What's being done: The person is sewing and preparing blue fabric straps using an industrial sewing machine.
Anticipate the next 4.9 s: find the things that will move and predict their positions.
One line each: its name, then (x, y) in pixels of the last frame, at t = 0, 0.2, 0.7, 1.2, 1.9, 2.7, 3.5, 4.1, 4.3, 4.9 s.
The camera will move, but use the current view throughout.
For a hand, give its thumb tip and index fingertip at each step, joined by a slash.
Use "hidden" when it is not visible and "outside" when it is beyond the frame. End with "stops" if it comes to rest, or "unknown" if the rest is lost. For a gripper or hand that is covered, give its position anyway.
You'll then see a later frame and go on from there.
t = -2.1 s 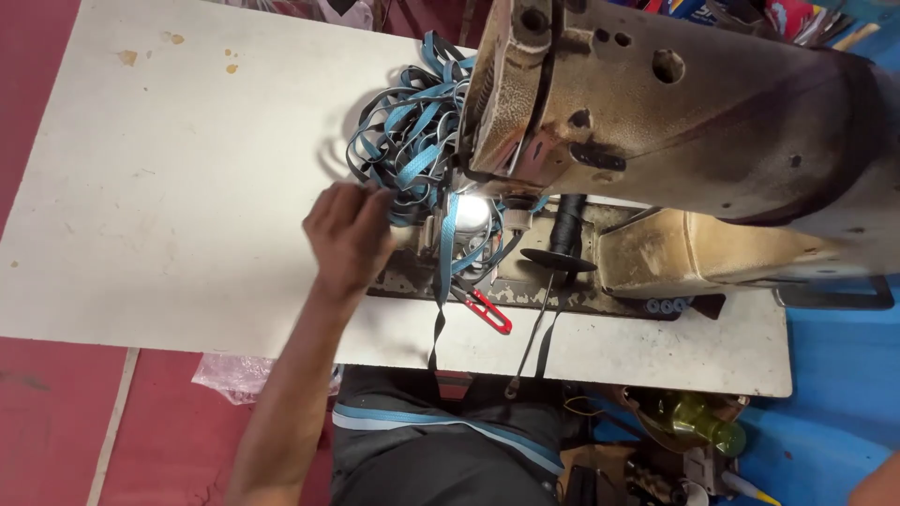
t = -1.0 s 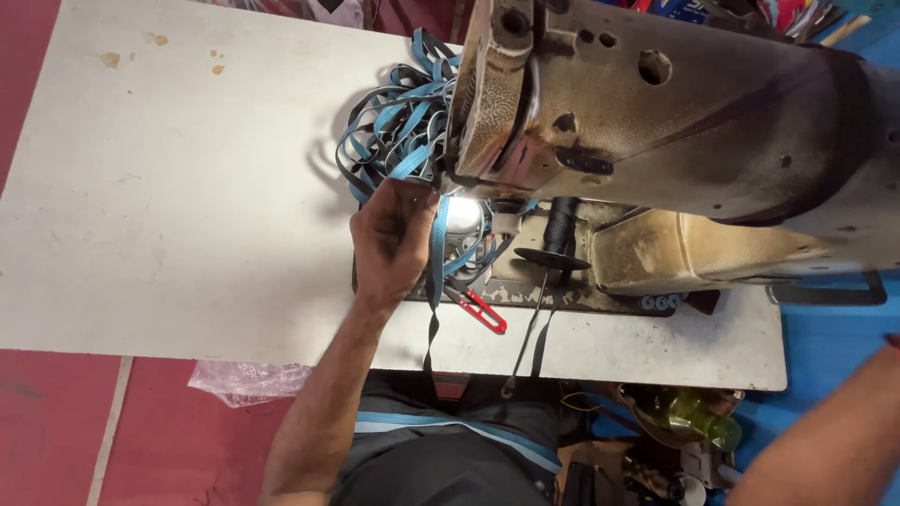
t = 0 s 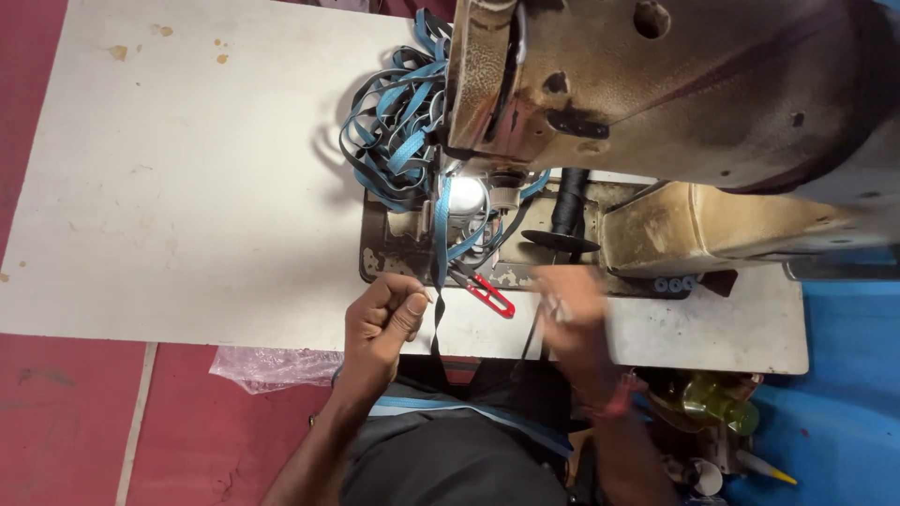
red thread snips: (488, 294) (475, 287) (561, 249) (461, 187) (467, 286) (490, 280) (545, 266) (567, 268) (548, 287) (483, 281)
left hand: (422, 299)/(424, 301) (402, 296)/(408, 298) (399, 296)/(406, 299) (401, 301)/(410, 304) (449, 325)/(449, 325) (443, 328)/(458, 307) (432, 256)/(430, 248) (435, 278)/(439, 260) (445, 278)/(449, 260) (450, 295)/(454, 269)

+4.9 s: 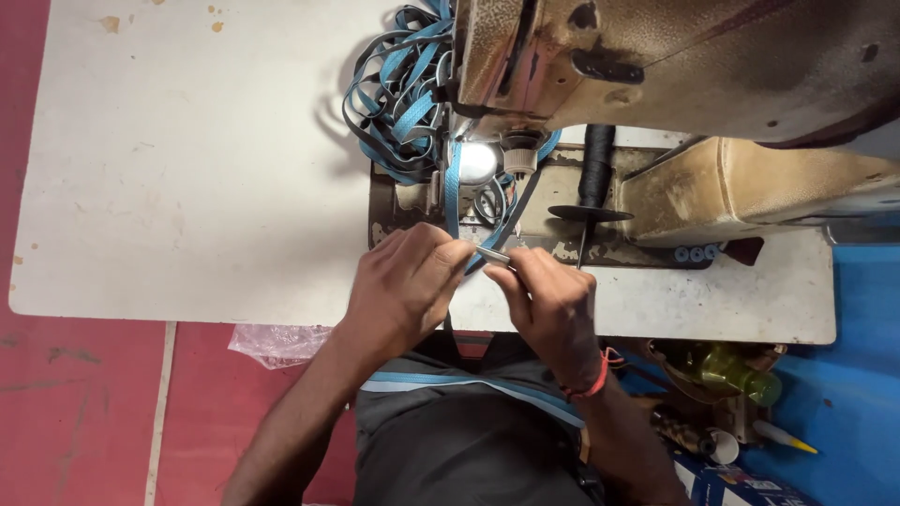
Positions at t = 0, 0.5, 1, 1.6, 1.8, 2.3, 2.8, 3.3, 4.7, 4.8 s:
red thread snips: (496, 257) (509, 270) (503, 277) stops
blue fabric strap: (451, 197) (451, 197) (451, 197) (458, 227) (460, 200) (450, 178) (446, 180) (447, 179) (447, 186) (450, 187)
left hand: (463, 273)/(468, 244) (437, 229)/(434, 220) (427, 216)/(422, 210) (433, 185)/(431, 178) (440, 178)/(438, 165) (431, 178)/(424, 164) (430, 180)/(423, 163) (434, 185)/(424, 162) (446, 209)/(426, 153) (460, 208)/(432, 163)
right hand: (490, 266)/(512, 259) (514, 252)/(522, 228) (471, 196)/(522, 129) (457, 184)/(475, 155) (458, 188)/(468, 154) (456, 189)/(460, 158) (456, 190)/(461, 160) (455, 190)/(460, 160) (529, 167)/(522, 172) (522, 169)/(517, 168)

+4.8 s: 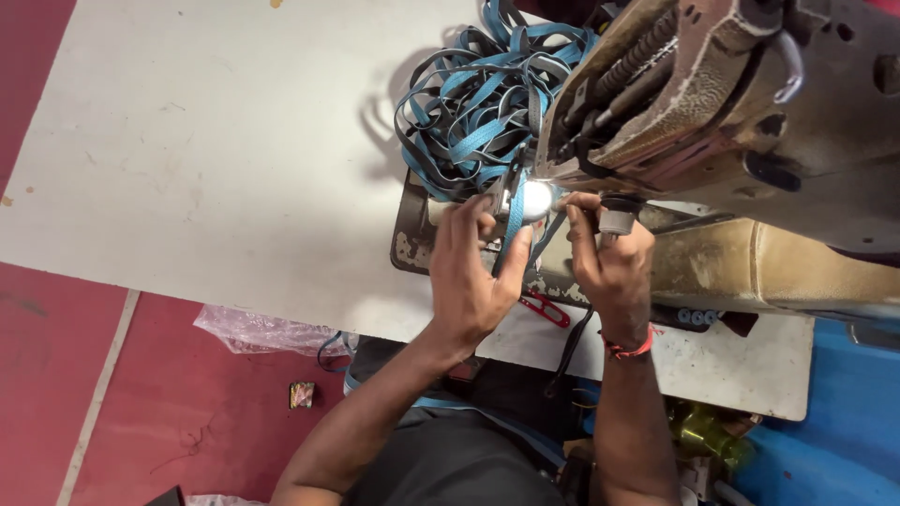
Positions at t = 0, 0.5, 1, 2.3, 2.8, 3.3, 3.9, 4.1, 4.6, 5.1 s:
blue fabric strap: (515, 214) (508, 205) (512, 199) (506, 214) (507, 211) (511, 202) (516, 191) (517, 190) hidden hidden
blue fabric strap: hidden hidden hidden hidden hidden hidden hidden hidden (473, 399) (505, 418)
black tape strip: (468, 327) (468, 327) (468, 327) (482, 329) (478, 330) (479, 328) (465, 351) (468, 344) (486, 293) (486, 293)
left hand: (515, 235)/(500, 188) (501, 217)/(496, 191) (503, 216)/(503, 201) (501, 241)/(501, 209) (500, 238)/(498, 208) (500, 228)/(502, 206) (507, 218)/(503, 208) (502, 222)/(498, 211) (462, 370)/(461, 365) (497, 411)/(499, 397)
right hand: (576, 207)/(571, 205) (552, 215)/(557, 197) (554, 217)/(526, 188) (503, 234)/(488, 224) (502, 236)/(488, 225) (502, 236)/(490, 224) (504, 237)/(493, 221) (500, 252)/(493, 239) (548, 424)/(555, 408) (560, 439)/(560, 433)

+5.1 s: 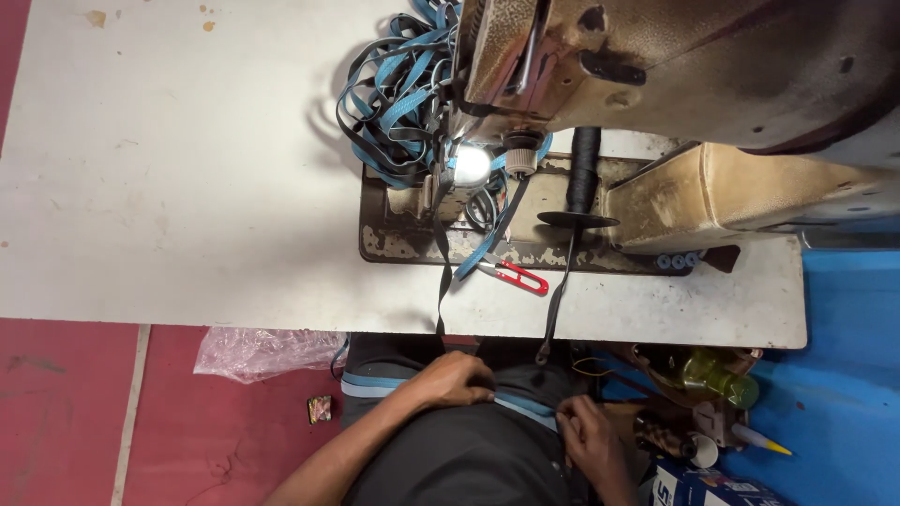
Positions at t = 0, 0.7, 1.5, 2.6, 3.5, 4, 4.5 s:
blue fabric strap: (503, 401) (510, 370) (531, 278) (420, 274) (440, 237) (439, 233) (444, 181)
black tape strip: (444, 284) (444, 284) (444, 284) (444, 284) (424, 318) (436, 278) (419, 318)
left hand: (488, 394)/(491, 380) (436, 369)/(435, 371) (445, 345)/(453, 282) (411, 204)/(433, 194) (447, 188)/(430, 174) (443, 178)/(429, 171) (437, 200)/(435, 179)
right hand: (561, 415)/(561, 408) (643, 394)/(642, 386) (441, 335)/(424, 305) (435, 339)/(419, 328) (448, 207)/(435, 209) (442, 212)/(430, 201) (443, 204)/(430, 198)

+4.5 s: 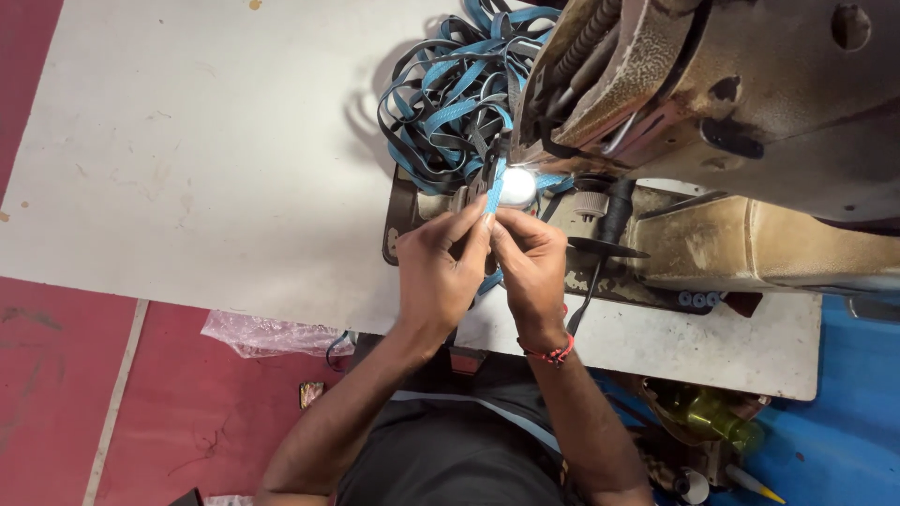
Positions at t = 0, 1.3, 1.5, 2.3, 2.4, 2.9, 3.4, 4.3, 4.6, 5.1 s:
black tape strip: (451, 337) (474, 312) (469, 316) (458, 337) (458, 337) (458, 332) (474, 326) (499, 323) (500, 303) (499, 298)

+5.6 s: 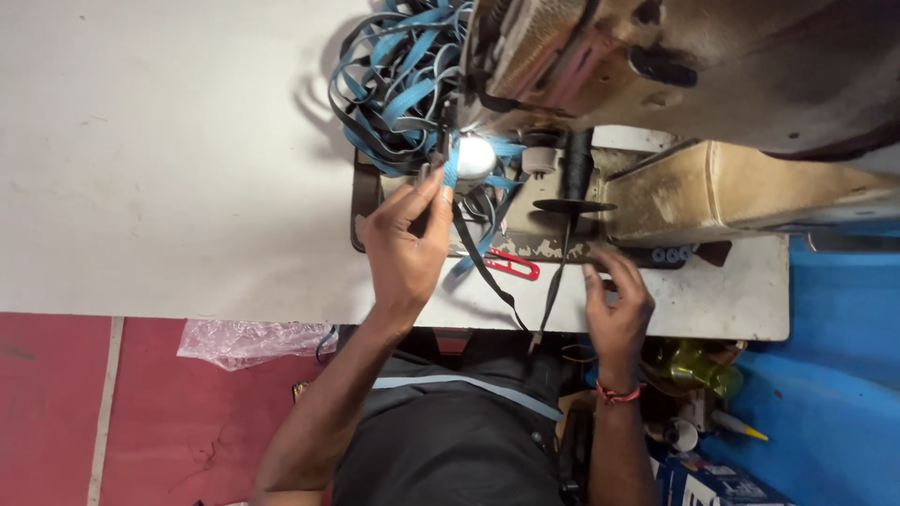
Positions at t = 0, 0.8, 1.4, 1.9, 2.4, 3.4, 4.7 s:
blue fabric strap: (451, 169) (441, 205) (448, 208) (457, 216) (448, 224) (447, 182) (446, 177)
black tape strip: (488, 278) (497, 280) (496, 283) (478, 261) (521, 322) (453, 307) (452, 298)
left hand: (448, 192)/(444, 167) (451, 238)/(434, 197) (479, 261)/(469, 242) (512, 292)/(515, 296) (493, 313)/(493, 316) (448, 204)/(431, 163) (439, 205)/(438, 175)
right hand: (587, 266)/(595, 248) (538, 297)/(555, 279) (538, 300)/(543, 291) (551, 261)/(545, 254) (541, 215)/(540, 207) (455, 213)/(445, 198) (444, 205)/(431, 193)

